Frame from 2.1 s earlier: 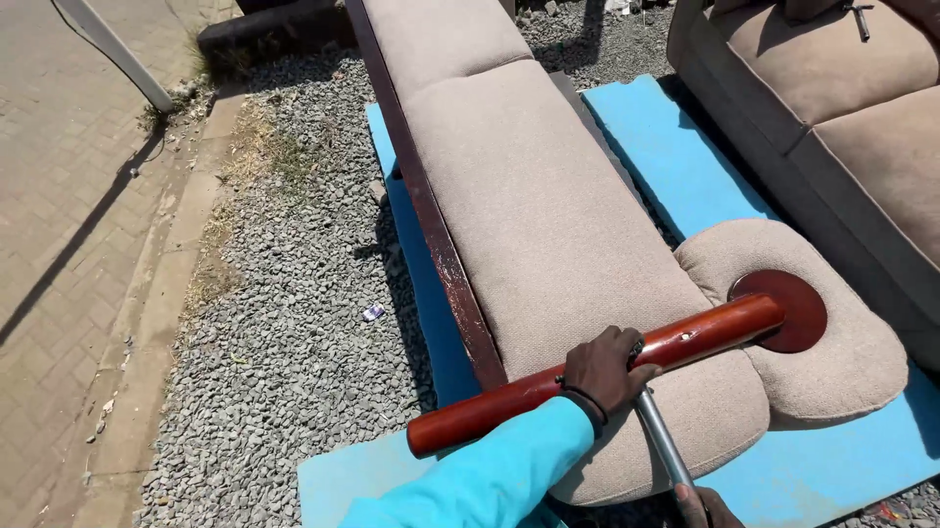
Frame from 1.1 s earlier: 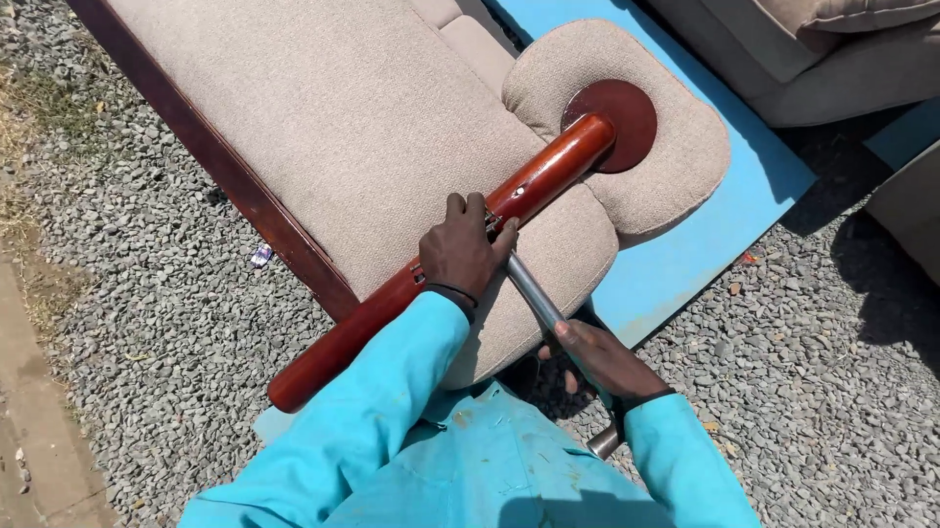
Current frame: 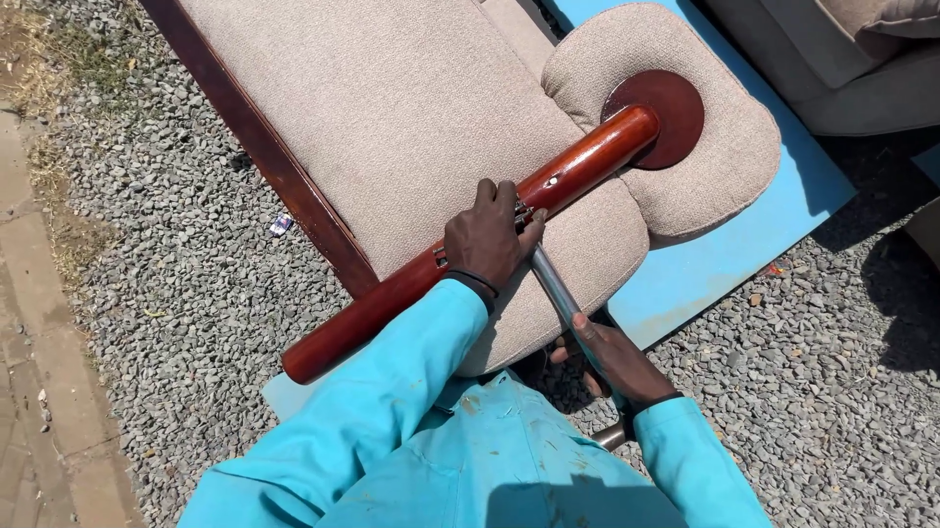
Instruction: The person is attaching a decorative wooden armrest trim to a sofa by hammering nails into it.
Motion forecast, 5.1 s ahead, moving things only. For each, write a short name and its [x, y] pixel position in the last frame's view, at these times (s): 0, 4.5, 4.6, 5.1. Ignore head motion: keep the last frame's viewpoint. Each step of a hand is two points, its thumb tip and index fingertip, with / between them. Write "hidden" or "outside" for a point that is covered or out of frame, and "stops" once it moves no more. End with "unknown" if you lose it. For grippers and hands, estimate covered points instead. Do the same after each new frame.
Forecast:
steel claw hammer: [585, 337] outside outside outside
bunch of metal nails: [521, 213] outside outside outside
left hand: [546, 215]/[511, 198] outside outside outside
right hand: [574, 307]/[554, 335] outside outside outside

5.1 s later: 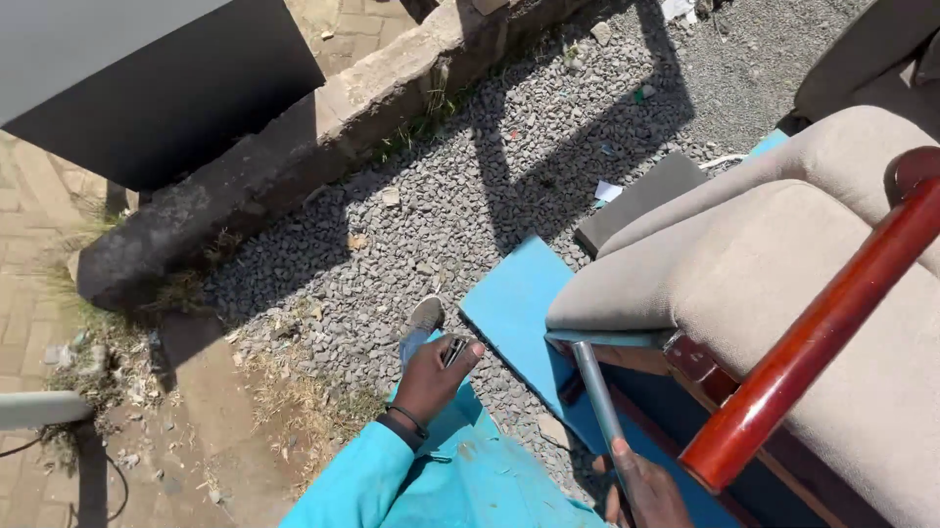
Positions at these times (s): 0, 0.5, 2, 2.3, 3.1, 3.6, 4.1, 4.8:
steel claw hammer: [615, 440] [605, 378] [687, 262] [694, 257] [677, 263] [675, 259] [677, 258] [701, 234]
bunch of metal nails: [454, 351] [487, 152] [894, 209] [868, 300] [849, 298] [851, 298] [848, 293] [848, 306]
glossy red wooden armrest trim: [820, 326] [820, 326] [785, 329] [750, 350] [743, 347] [742, 348] [742, 347] [726, 365]
left hand: [480, 346]/[436, 364] [508, 163]/[478, 168] [858, 220]/[904, 223] [825, 279]/[863, 307] [814, 275]/[852, 315] [817, 276]/[851, 310] [822, 276]/[849, 307] [822, 288]/[841, 308]
right hand: [619, 434]/[587, 476] [613, 370]/[564, 378] [710, 269]/[673, 237] [713, 263]/[673, 214] [693, 268]/[669, 236] [692, 266]/[671, 235] [695, 267]/[673, 231] [720, 239]/[692, 210]

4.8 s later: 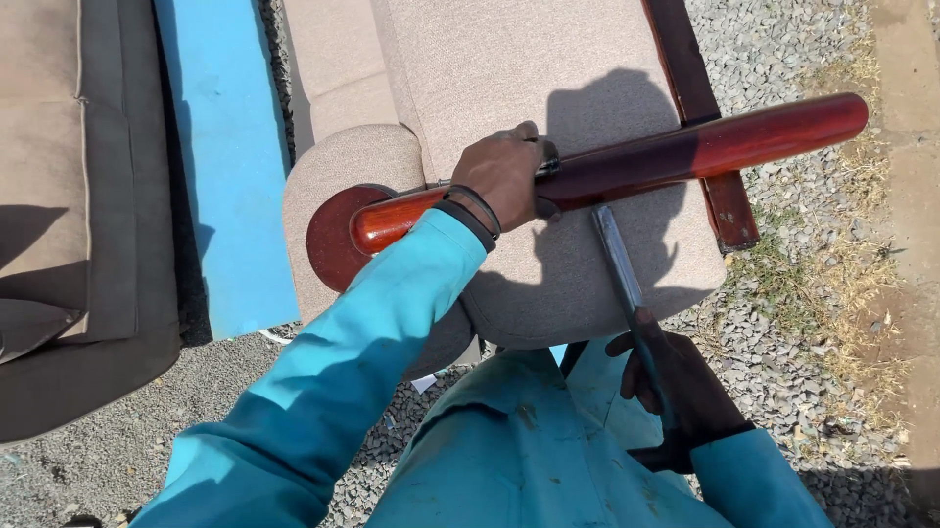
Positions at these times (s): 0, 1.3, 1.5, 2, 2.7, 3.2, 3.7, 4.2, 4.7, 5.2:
steel claw hammer: [645, 326] [563, 329] [567, 327] [568, 321] [561, 323] [563, 328] [557, 324] [559, 322] [567, 324] [818, 401]
bunch of metal nails: [548, 164] [488, 175] [503, 180] [517, 187] [499, 185] [497, 182] [498, 182] [498, 177] [493, 184] [486, 185]
glossy red wooden armrest trim: [599, 175] [581, 171] [572, 173] [583, 169] [582, 166] [585, 166] [592, 164] [594, 161] [588, 163] [603, 163]
left hand: [557, 197]/[550, 166] [504, 225]/[492, 161] [503, 214]/[495, 175] [489, 212]/[494, 158] [493, 206]/[489, 156] [496, 206]/[490, 158] [494, 208]/[490, 163] [489, 196]/[489, 163] [491, 208]/[489, 161] [518, 195]/[510, 156]
right hand: [642, 310]/[609, 354] [558, 315]/[528, 359] [562, 313]/[532, 362] [564, 309]/[535, 354] [558, 317]/[533, 350] [558, 318]/[535, 355] [554, 305]/[533, 371] [551, 300]/[535, 375] [557, 313]/[538, 382] [810, 391]/[781, 425]

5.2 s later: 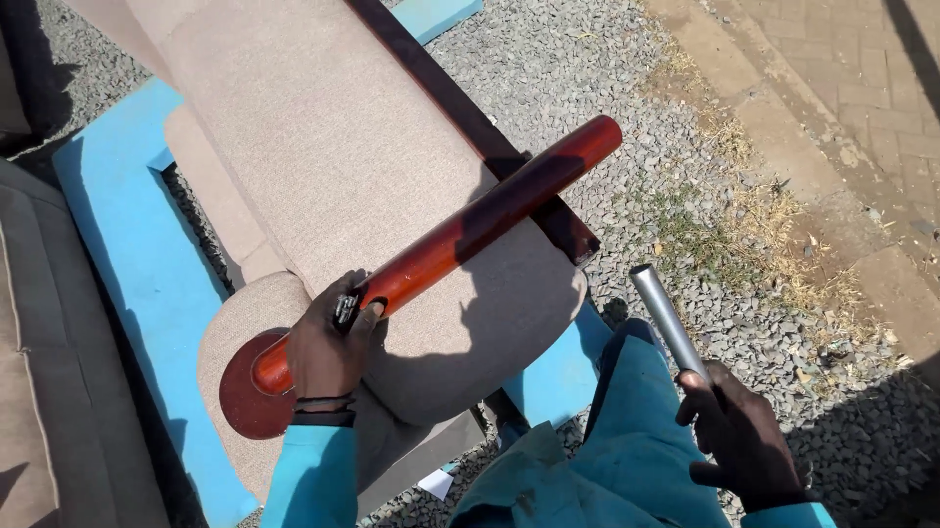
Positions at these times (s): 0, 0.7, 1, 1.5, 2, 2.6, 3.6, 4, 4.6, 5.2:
steel claw hammer: [696, 374] [662, 288] [644, 286] [661, 182] [638, 141] [667, 219] hidden hidden [621, 147] [606, 153]
bunch of metal nails: [347, 308] [477, 183] [468, 190] [257, 320] [210, 442] [225, 435] [223, 442] [231, 427] [209, 393] [436, 235]
glossy red wooden armrest trim: [438, 251] [500, 208] [482, 208] [456, 246] [444, 251] [460, 249] [472, 246] [472, 238] [437, 252] [455, 243]
left hand: [377, 306]/[360, 276] [508, 167]/[475, 190] [517, 198]/[462, 180] [300, 306]/[261, 310] [246, 416]/[220, 432] [254, 422]/[226, 436] [262, 421]/[234, 441] [252, 424]/[228, 435] [238, 368]/[221, 379] [466, 224]/[430, 244]
right hand: [683, 369]/[683, 409] [651, 292]/[647, 294] [638, 336]/[631, 281] [624, 172]/[633, 186] [599, 134]/[626, 153] [598, 136]/[609, 141] unknown

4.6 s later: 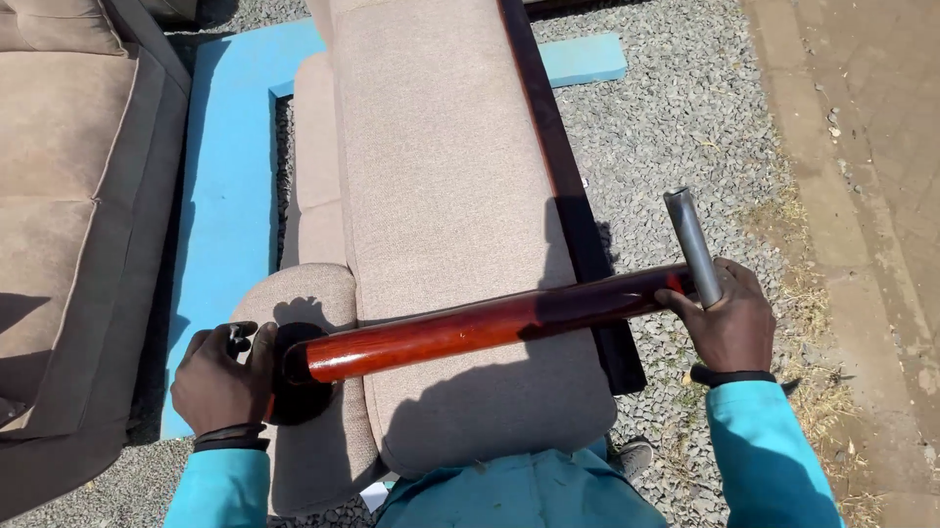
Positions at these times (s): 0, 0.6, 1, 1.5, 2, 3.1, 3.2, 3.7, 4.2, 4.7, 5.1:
steel claw hammer: [711, 293] [691, 289] [698, 301] [695, 308] [687, 287] [817, 369] [816, 375] [890, 324] [931, 143] [895, 133] outside
bunch of metal nails: [238, 340] [500, 296] [499, 309] [511, 306] [511, 293] [478, 299] [480, 297] [472, 303] [660, 202] [921, 250] [896, 369]
glossy red wooden armrest trim: [496, 321] [502, 324] [501, 328] [492, 328] [510, 317] [520, 327] [523, 324] [518, 325] [529, 342] stops
left hand: [272, 329]/[253, 331] [532, 300]/[490, 300] [522, 309]/[491, 314] [529, 303]/[498, 313] [533, 290]/[500, 299] [501, 295]/[459, 298] [501, 293]/[459, 297] [503, 292]/[458, 294] [698, 184]/[671, 208] [939, 214]/[896, 236] [896, 326]/[886, 348]
right hand: [669, 291]/[699, 278] [655, 299]/[671, 270] [665, 309]/[681, 271] [660, 324]/[669, 280] [659, 314]/[671, 282] [795, 370]/[767, 373] [792, 378]/[763, 390] [854, 327]/[825, 332] [903, 163]/[869, 171] [858, 144]/[845, 178] [921, 170]/[909, 221]

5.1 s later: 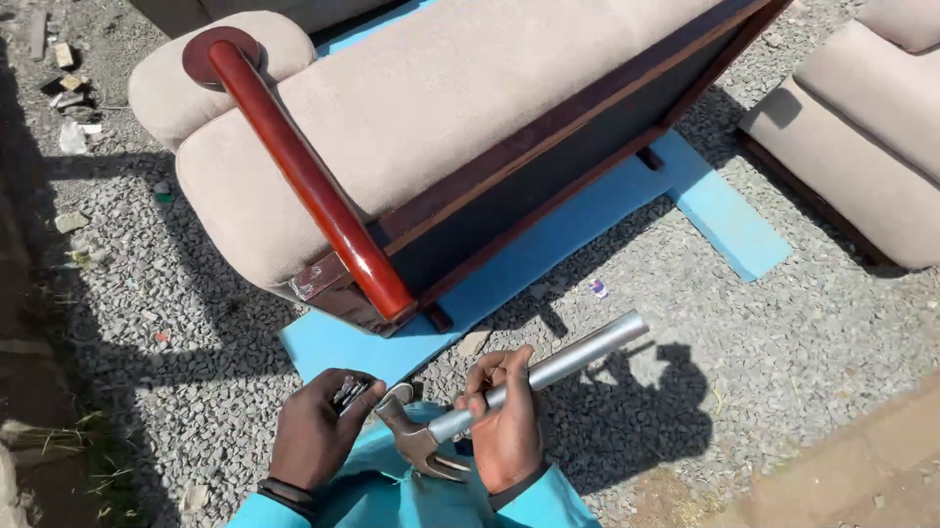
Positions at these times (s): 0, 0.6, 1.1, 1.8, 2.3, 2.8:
steel claw hammer: [507, 393] [364, 365] [267, 333] [277, 330] [287, 330] [294, 329]
bunch of metal nails: [348, 393] [244, 359] [152, 384] [187, 367] [192, 363] [197, 360]
left hand: [385, 384]/[377, 397] [265, 359]/[267, 378] [171, 372]/[185, 390] [204, 359]/[208, 382] [208, 358]/[210, 377] [214, 357]/[217, 373]
right hand: [531, 351]/[486, 366] [368, 346]/[356, 332] [247, 321]/[267, 319] [273, 298]/[319, 315] [270, 306]/[316, 313] [282, 303]/[313, 309]

